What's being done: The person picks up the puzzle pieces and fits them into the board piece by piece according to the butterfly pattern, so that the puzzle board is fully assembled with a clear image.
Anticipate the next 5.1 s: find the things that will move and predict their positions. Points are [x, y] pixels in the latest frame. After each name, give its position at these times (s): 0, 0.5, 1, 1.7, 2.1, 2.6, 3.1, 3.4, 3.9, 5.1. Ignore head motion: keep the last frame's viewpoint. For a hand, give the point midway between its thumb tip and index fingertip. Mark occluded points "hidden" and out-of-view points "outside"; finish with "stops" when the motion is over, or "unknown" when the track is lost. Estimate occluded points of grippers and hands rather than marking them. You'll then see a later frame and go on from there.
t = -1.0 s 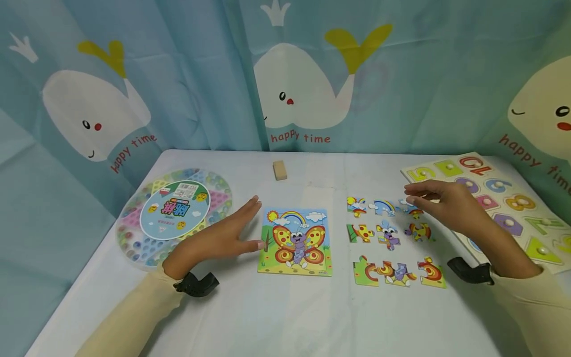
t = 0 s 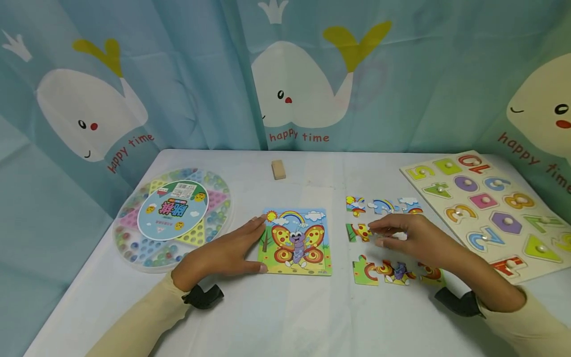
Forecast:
green grass and wing puzzle piece: [364, 272] [364, 272] [364, 272] [363, 271] [362, 271] [364, 272] [361, 269] [352, 266] [335, 259] [281, 253]
right hand: [383, 237] [372, 256] [369, 261] [368, 271] [368, 263] [376, 265] [369, 257] [363, 256] [346, 246] [293, 239]

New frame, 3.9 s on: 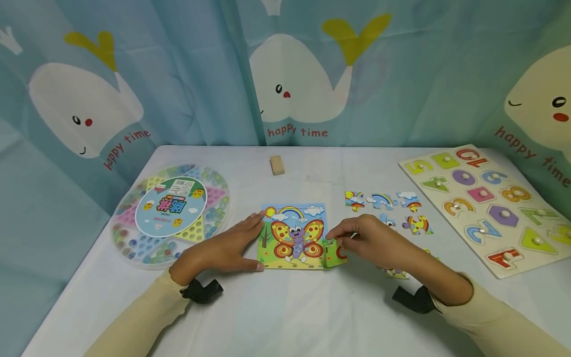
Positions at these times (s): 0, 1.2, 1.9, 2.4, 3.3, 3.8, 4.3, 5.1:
green grass and wing puzzle piece: [335, 254] [281, 249] [276, 248] [272, 251] stops
right hand: [346, 241] [293, 235] [285, 235] [280, 239] [282, 238] [283, 243] [282, 251] [295, 236]

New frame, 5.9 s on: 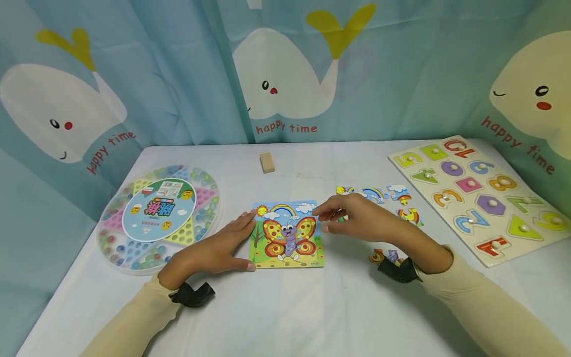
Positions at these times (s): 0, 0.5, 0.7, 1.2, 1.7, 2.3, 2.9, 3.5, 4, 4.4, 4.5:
right hand: [331, 223] [359, 229] [367, 235] [390, 243] [398, 249] [398, 255] [393, 259] [394, 258] [393, 251] [385, 249] [383, 249]

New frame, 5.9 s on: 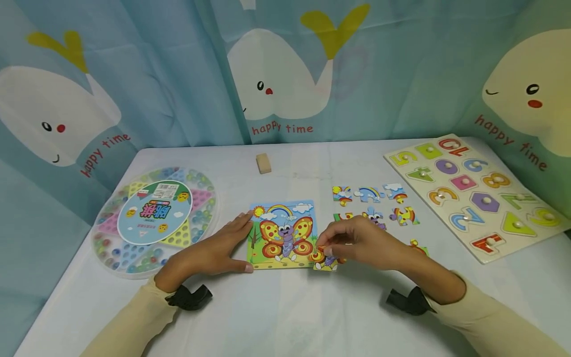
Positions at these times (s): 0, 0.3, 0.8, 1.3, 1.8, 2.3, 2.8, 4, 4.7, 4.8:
purple butterfly body puzzle piece: [325, 259] [312, 260] [290, 264] [280, 252] [283, 251] [284, 251] [284, 254] [279, 254] [285, 252] [285, 252]
right hand: [333, 251] [322, 251] [296, 257] [286, 245] [287, 241] [287, 243] [286, 246] [287, 252] [307, 238] [313, 236]

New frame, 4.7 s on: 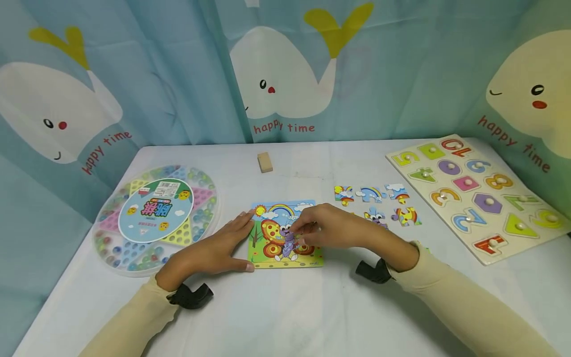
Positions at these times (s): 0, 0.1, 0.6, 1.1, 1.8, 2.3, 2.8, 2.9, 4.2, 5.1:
red and orange wing puzzle piece: [417, 245] [417, 245] [417, 245] [417, 245] [417, 245] [417, 245] [418, 256] [417, 257] [415, 260] [421, 263]
right hand: [308, 238] [315, 236] [343, 240] [371, 242] [413, 240] [431, 244] [426, 250] [423, 252] [421, 257] [432, 258]

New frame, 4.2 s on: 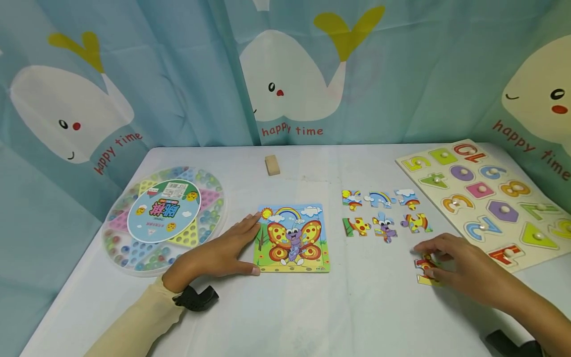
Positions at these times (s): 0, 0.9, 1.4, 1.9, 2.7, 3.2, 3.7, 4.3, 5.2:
red and orange wing puzzle piece: [427, 270] [435, 273] [424, 268] [408, 252] [384, 240] [370, 238] [360, 239] [345, 243] [323, 248]
right hand: [431, 265] [444, 267] [435, 255] [422, 239] [401, 230] [385, 229] [378, 232] [362, 233] [336, 239]

